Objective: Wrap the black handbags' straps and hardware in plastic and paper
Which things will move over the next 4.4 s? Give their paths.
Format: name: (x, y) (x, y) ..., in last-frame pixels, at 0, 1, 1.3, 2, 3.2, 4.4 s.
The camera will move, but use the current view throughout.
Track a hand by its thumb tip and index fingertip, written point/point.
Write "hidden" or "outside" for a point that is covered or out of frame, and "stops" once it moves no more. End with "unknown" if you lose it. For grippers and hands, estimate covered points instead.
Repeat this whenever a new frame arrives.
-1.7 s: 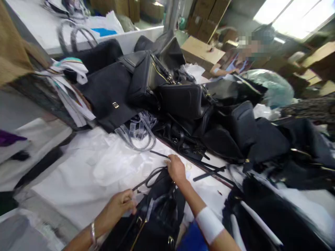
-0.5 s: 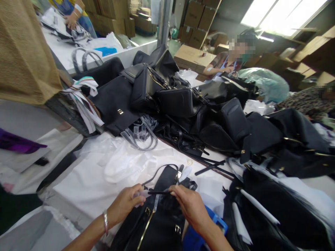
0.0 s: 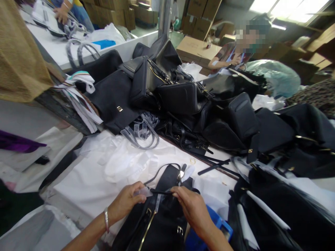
black handbag with gold zipper: (160, 215) (162, 214) (161, 219) (162, 208) (153, 211) (152, 231)
clear plastic strap sleeve: (143, 192) (150, 193) (151, 207) (134, 212) (112, 205) (114, 209)
left hand: (147, 197)/(146, 196) (152, 196)/(153, 195) (154, 203)/(152, 214) (160, 240)/(163, 240) (122, 218)/(124, 220) (123, 218)/(124, 222)
right hand: (177, 194)/(171, 193) (175, 197)/(169, 196) (165, 203)/(161, 199) outside/(147, 212) (123, 216)/(123, 200) (168, 211)/(171, 219)

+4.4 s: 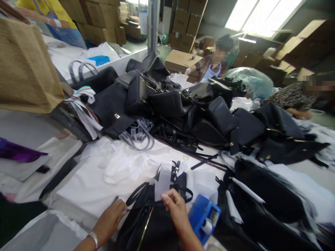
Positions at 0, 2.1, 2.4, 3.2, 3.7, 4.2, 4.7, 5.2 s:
black handbag with gold zipper: (153, 215) (172, 195) (169, 206) (167, 206) (166, 207) (169, 209) stops
clear plastic strap sleeve: (117, 204) hidden hidden (137, 219) stops
clear plastic strap sleeve: (163, 184) hidden (149, 194) (144, 192) (149, 191) (148, 197) stops
right hand: (164, 194)/(167, 201) (169, 220)/(165, 199) (162, 229)/(157, 211) unknown

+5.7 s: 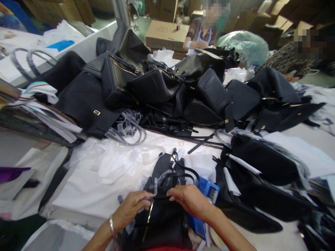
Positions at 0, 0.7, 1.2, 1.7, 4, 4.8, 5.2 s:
black handbag with gold zipper: (165, 206) (164, 206) (160, 206) (159, 203) (163, 228) (154, 231) (152, 230)
clear plastic strap sleeve: (147, 199) (148, 209) (136, 211) (123, 232) outside outside outside
left hand: (151, 200)/(156, 197) (151, 202)/(151, 215) (142, 204)/(144, 208) (124, 236)/(132, 220) outside outside outside
right hand: (174, 197)/(167, 198) (162, 204)/(154, 195) (143, 211)/(137, 193) (133, 237)/(130, 219) outside outside/(119, 249) outside

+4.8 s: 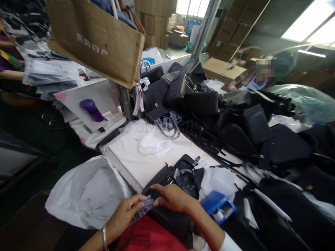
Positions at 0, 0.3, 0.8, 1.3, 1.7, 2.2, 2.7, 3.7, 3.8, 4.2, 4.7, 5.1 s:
black handbag with gold zipper: (174, 197) (173, 195) (172, 198) (175, 199) (174, 200) (174, 200) (176, 194) (172, 196) (172, 196) (171, 203) (171, 204) (171, 200)
clear plastic strap sleeve: (145, 207) (142, 207) (145, 214) (146, 220) (135, 218) (147, 213) (132, 225) outside outside (140, 244) (138, 218) (149, 210)
left hand: (145, 202)/(150, 203) (145, 206)/(146, 202) (144, 208)/(145, 216) (146, 213)/(148, 220) (137, 214)/(137, 219) (148, 207)/(148, 214) (161, 210)/(164, 220) unknown
right hand: (156, 204)/(153, 188) (153, 200)/(155, 197) (155, 211)/(155, 204) (153, 210)/(156, 207) (158, 213)/(160, 207) (163, 211)/(165, 207) (169, 215)/(170, 220) outside outside (138, 227)/(137, 226) (161, 215)/(162, 211) (161, 205)/(168, 205)

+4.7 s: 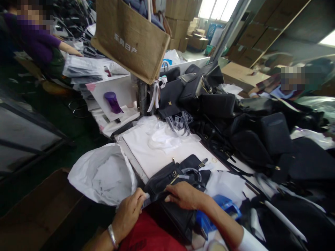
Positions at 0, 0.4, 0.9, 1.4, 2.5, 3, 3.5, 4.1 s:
black handbag with gold zipper: (176, 195) (176, 191) (182, 188) (186, 188) (188, 185) (189, 185) (189, 183) (186, 183)
clear plastic strap sleeve: (145, 199) (156, 193) (166, 192) (171, 187) (173, 192) (175, 196) (179, 201) (177, 196)
left hand: (145, 195)/(145, 202) (156, 188)/(156, 195) (167, 185)/(166, 194) (170, 182)/(169, 188) (180, 188)/(178, 188) (182, 195)/(177, 194) (181, 192)/(178, 199) (181, 196)/(176, 193)
right hand: (167, 200)/(168, 198) (168, 191)/(173, 193) (181, 197)/(176, 198) (186, 200)/(180, 188) (188, 185)/(184, 184) (189, 188)/(189, 192) (195, 202)/(188, 192) (194, 199)/(189, 187)

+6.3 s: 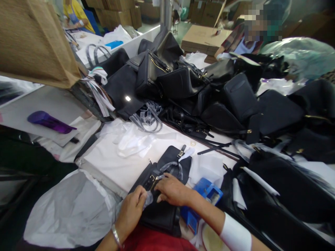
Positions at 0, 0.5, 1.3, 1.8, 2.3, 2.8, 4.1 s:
black handbag with gold zipper: (163, 190) (165, 189) (168, 187) (169, 186) (171, 185) (171, 185) (170, 181)
clear plastic strap sleeve: (148, 199) (157, 183) (143, 181) (148, 177) (149, 176) stops
left hand: (147, 193)/(147, 199) (155, 180)/(156, 184) (165, 172)/(165, 173) (169, 172)/(169, 173) (167, 168)/(165, 170) (166, 167)/(166, 169) (166, 169)/(167, 172)
right hand: (156, 199)/(156, 194) (163, 184)/(162, 183) (175, 176)/(173, 174) (175, 175)/(173, 177) (171, 169)/(168, 170) (177, 175)/(174, 173) (174, 172)/(167, 169)

